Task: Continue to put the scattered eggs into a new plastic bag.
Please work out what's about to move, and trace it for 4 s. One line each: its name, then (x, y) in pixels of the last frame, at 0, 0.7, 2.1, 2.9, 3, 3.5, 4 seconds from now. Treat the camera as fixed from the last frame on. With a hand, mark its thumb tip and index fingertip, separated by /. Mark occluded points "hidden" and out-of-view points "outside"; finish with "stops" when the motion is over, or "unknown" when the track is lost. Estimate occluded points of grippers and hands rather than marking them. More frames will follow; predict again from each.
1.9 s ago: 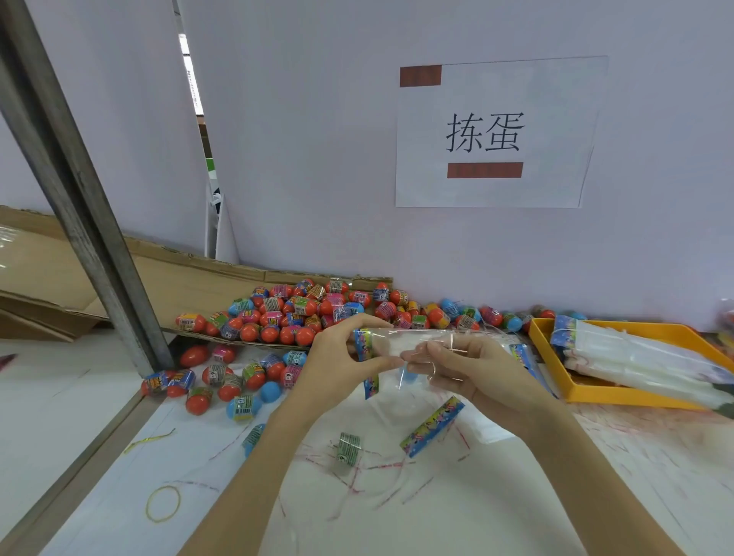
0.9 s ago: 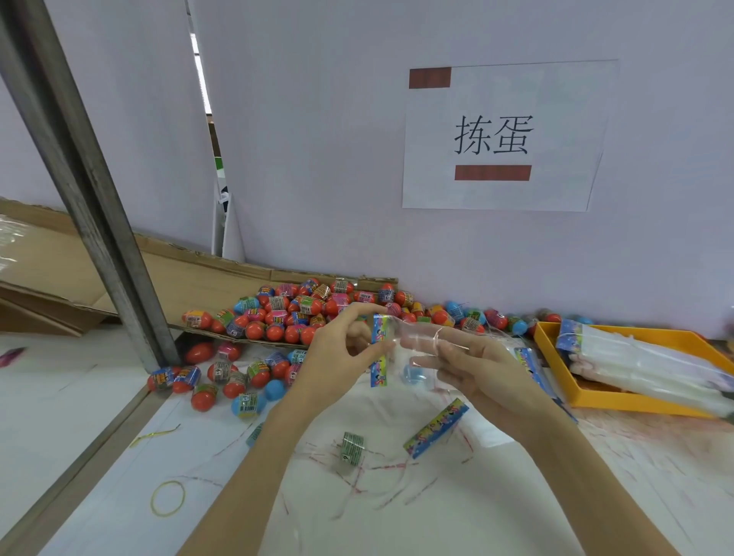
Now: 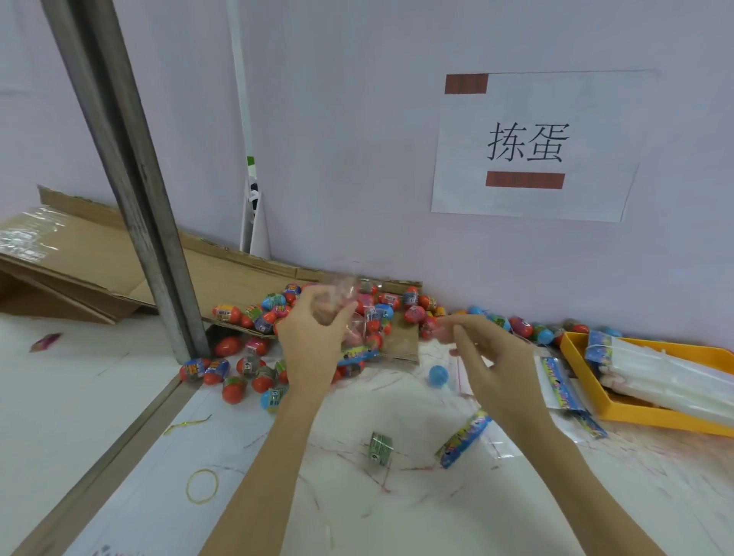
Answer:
clear plastic bag with colorful header: (347, 321) (342, 320) (404, 337) (407, 350) (406, 350) (300, 300) (324, 305)
red toy egg with blue wrapper: hidden (384, 309) hidden (394, 347) (392, 345) hidden hidden
red toy egg with pink wrapper: (326, 372) (326, 372) (326, 372) (326, 372) (326, 372) (327, 372) (368, 350)
left hand: (357, 301)/(341, 297) (359, 306)/(337, 302) (396, 336)/(397, 327) (425, 350)/(416, 317) (425, 345)/(410, 331) (282, 290)/(289, 296) (316, 288)/(313, 304)
right hand: (459, 330)/(441, 321) (380, 319)/(382, 291) (396, 342)/(392, 331) (418, 328)/(409, 325) (423, 328)/(412, 321) (344, 391)/(327, 378) (361, 359)/(356, 338)

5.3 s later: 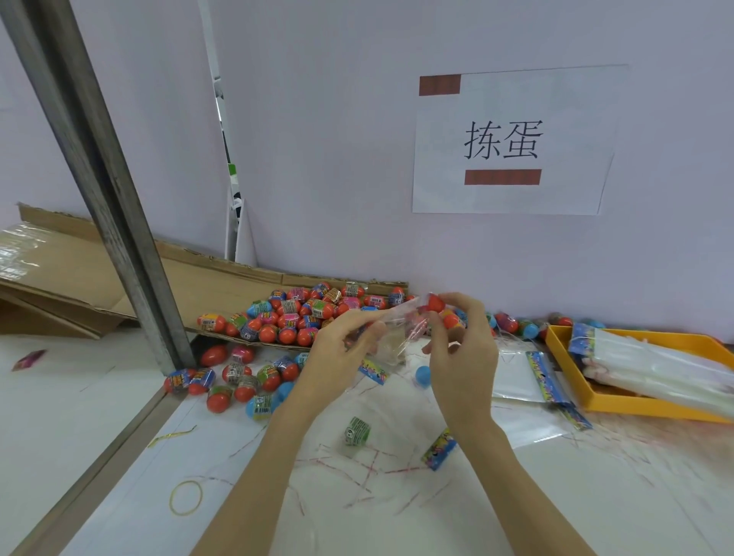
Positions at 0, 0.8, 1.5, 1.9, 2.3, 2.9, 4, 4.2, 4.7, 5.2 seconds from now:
clear plastic bag with colorful header: (392, 335) (375, 324) (371, 322) (376, 322) (392, 323) (383, 346) (321, 318) (325, 312) (316, 303) (319, 304)
red toy egg with blue wrapper: hidden (374, 313) (369, 318) (369, 314) (373, 315) hidden hidden (318, 324) stops
red toy egg with pink wrapper: (436, 305) (389, 328) (367, 337) (373, 337) (392, 335) (390, 365) (329, 317) (334, 309) stops
red toy egg with gray-blue wrapper: hidden hidden hidden hidden hidden hidden hidden (343, 375) (357, 371) (362, 381)
left hand: (380, 325)/(390, 313) (366, 307)/(372, 317) (361, 304)/(376, 314) (363, 304)/(382, 312) (395, 321)/(360, 290) (390, 346)/(388, 329) (346, 310)/(307, 294) (345, 314)/(311, 282) (341, 310)/(307, 287) (345, 314)/(323, 293)
right hand: (433, 313)/(440, 297) (404, 322)/(407, 320) (382, 338)/(385, 329) (391, 335)/(387, 321) (408, 328)/(398, 320) (394, 329)/(384, 312) (352, 387)/(335, 367) (347, 383)/(341, 372) (355, 374)/(351, 368) (358, 386)/(347, 371)

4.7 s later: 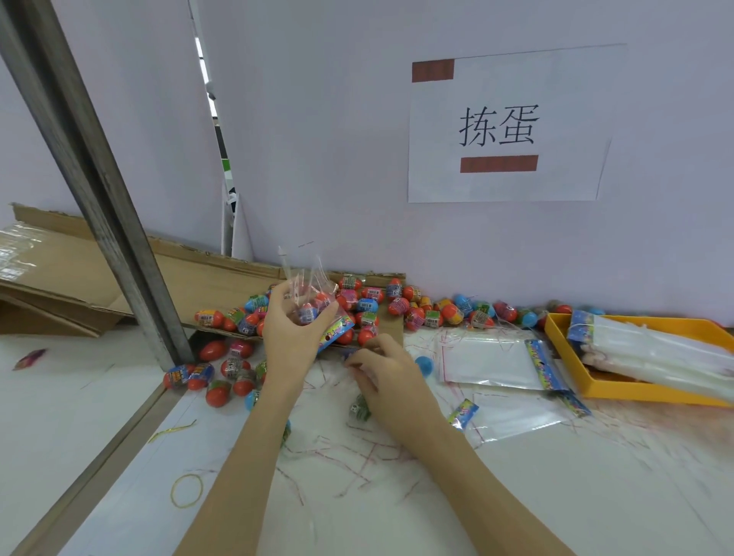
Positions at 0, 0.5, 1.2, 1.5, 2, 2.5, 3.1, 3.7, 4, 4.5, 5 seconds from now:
clear plastic bag with colorful header: (312, 296) (315, 297) (376, 324) (375, 332) (352, 320) (336, 318) (339, 321) (360, 334) (370, 344) (370, 352) (366, 368)
red toy egg with blue wrapper: (307, 312) (309, 314) (358, 337) (362, 334) hidden hidden hidden hidden hidden hidden hidden
red toy egg with pink wrapper: (322, 302) (327, 302) hidden hidden hidden (338, 337) (338, 340) (356, 353) (367, 356) (370, 363) (365, 380)
red toy egg with gray-blue wrapper: (354, 362) (360, 372) (395, 303) (381, 308) (360, 315) (342, 321) (343, 322) hidden hidden hidden hidden
red toy egg with printed wrapper: (367, 336) (367, 336) (367, 336) (367, 336) (367, 336) (371, 332) (397, 331) (420, 306) (391, 311) (383, 315) (380, 330)
left hand: (337, 303)/(303, 280) (342, 306)/(319, 286) (385, 347)/(382, 318) (384, 340)/(387, 313) (358, 320)/(345, 312) (337, 296)/(320, 296) (334, 295)/(326, 324) (361, 304)/(364, 314) (370, 313)/(378, 327) (369, 312)/(376, 323) (366, 306)/(379, 325)
right hand: (353, 365)/(349, 360) (356, 378)/(345, 362) (391, 315)/(402, 295) (388, 323)/(386, 314) (390, 329)/(372, 312) (369, 349)/(362, 333) (384, 345)/(376, 337) (408, 312)/(408, 296) (394, 323)/(391, 301) (391, 322)/(386, 304) (390, 327)/(378, 318)

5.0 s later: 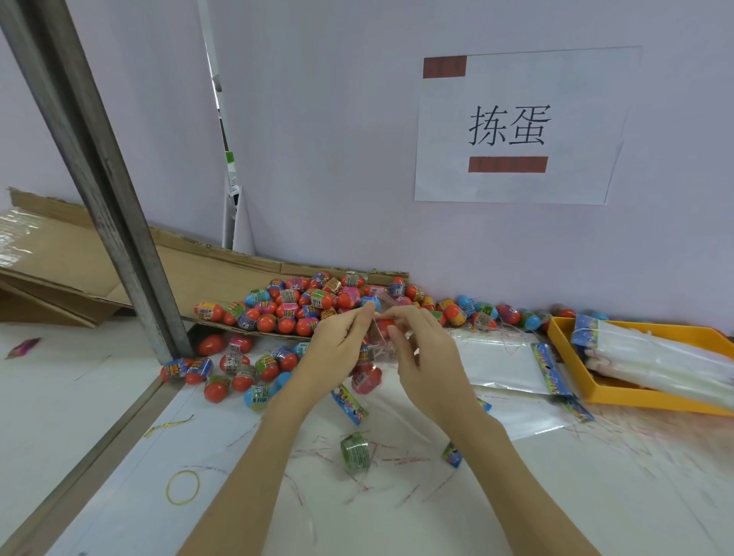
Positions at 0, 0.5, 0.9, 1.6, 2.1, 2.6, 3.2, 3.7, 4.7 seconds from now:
clear plastic bag with colorful header: (368, 367) (364, 358) (387, 340) (385, 340) (390, 355) (397, 373) (396, 380) (364, 347) (385, 356)
red toy egg with blue wrapper: hidden hidden hidden hidden (375, 372) (384, 385) (383, 394) (347, 355) (370, 369)
red toy egg with pink wrapper: (367, 379) (358, 376) (386, 359) (381, 359) (401, 373) (409, 387) (409, 394) (367, 364) (395, 372)
red toy egg with gray-blue wrapper: hidden hidden (378, 327) (375, 338) (381, 348) (395, 363) (393, 369) (355, 335) (377, 350)
red toy egg with printed wrapper: (384, 329) (395, 332) (404, 335) (395, 333) (404, 343) hidden hidden (376, 336) (400, 346)
left hand: (370, 304)/(382, 324) (362, 296)/(376, 327) (391, 339)/(387, 314) (378, 312)/(374, 315) (374, 312)/(373, 316) (387, 322)/(395, 318) (392, 326)/(397, 324) (346, 302)/(359, 300) (362, 308)/(374, 308)
right hand: (395, 326)/(382, 316) (370, 343)/(373, 333) (406, 321)/(407, 311) (411, 322)/(402, 315) (420, 318)/(408, 311) (406, 318)/(405, 309) (400, 327)/(403, 317) (454, 321)/(457, 321) (402, 328)/(404, 319)

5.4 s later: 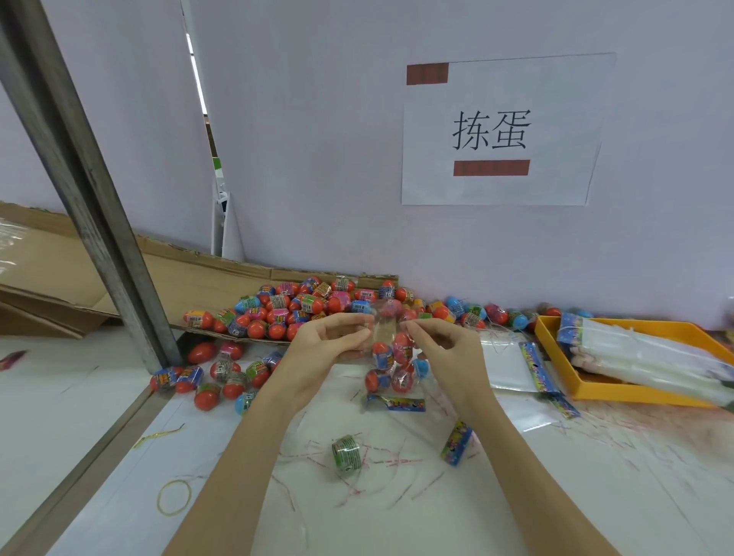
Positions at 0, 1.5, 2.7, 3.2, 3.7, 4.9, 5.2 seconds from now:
clear plastic bag with colorful header: (392, 363) (391, 367) (379, 341) (388, 339) (385, 342) (378, 333) (386, 347)
red toy egg with blue wrapper: (377, 381) (377, 382) (365, 347) (376, 353) (371, 362) (386, 356) (400, 374)
red toy egg with pink wrapper: (403, 378) (402, 380) (389, 359) (402, 355) (398, 357) (359, 352) (376, 374)
red toy egg with gray-blue wrapper: (382, 355) (379, 357) (370, 325) (373, 329) (366, 335) (371, 321) (370, 347)
red toy egg with printed wrapper: (403, 347) (400, 351) (395, 332) (402, 326) (395, 327) (396, 330) (399, 344)
left hand: (366, 335)/(371, 321) (345, 335)/(360, 329) (356, 317)/(358, 312) (360, 316)/(364, 316) (361, 309)/(366, 322) (359, 308)/(375, 317) (371, 314)/(370, 309)
right hand: (412, 325)/(407, 319) (430, 332)/(419, 327) (404, 324)/(404, 316) (423, 310)/(421, 332) (419, 314)/(411, 318) (409, 319)/(402, 322) (407, 328)/(398, 330)

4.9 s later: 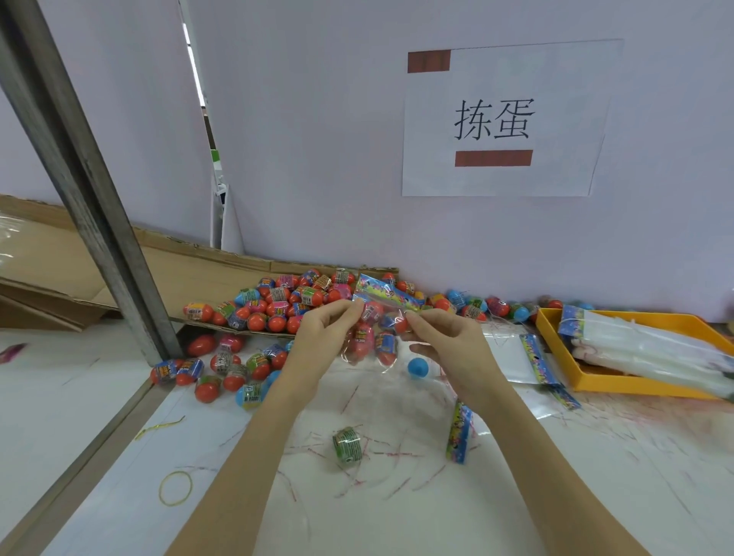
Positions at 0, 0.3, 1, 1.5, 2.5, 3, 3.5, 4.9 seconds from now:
clear plastic bag with colorful header: (378, 326) (386, 340) (379, 341) (385, 340) (384, 351) (387, 348) (391, 362) (413, 324)
red toy egg with blue wrapper: (387, 349) (401, 366) (400, 338) (402, 337) (370, 358) (373, 361) (367, 359) hidden
red toy egg with pink wrapper: (360, 344) (377, 366) (394, 361) (398, 362) (395, 365) (401, 362) (390, 379) hidden
red toy egg with gray-blue wrapper: (372, 313) (370, 340) (368, 356) (368, 354) (375, 330) (377, 331) (383, 341) hidden
red toy egg with printed wrapper: (397, 322) (400, 336) (377, 332) (378, 329) (400, 326) (401, 328) (408, 361) hidden
left hand: (360, 300)/(376, 309) (372, 307)/(371, 301) (351, 297)/(356, 322) (355, 293)/(354, 318) (371, 310)/(371, 313) (364, 301)/(371, 308) (369, 306)/(379, 307) (370, 297)/(383, 309)
right hand: (410, 311)/(403, 314) (408, 320)/(399, 322) (401, 309)/(386, 321) (413, 307)/(396, 318) (414, 304)/(391, 320) (417, 302)/(399, 331) (394, 319)/(383, 325) (399, 317)/(389, 315)

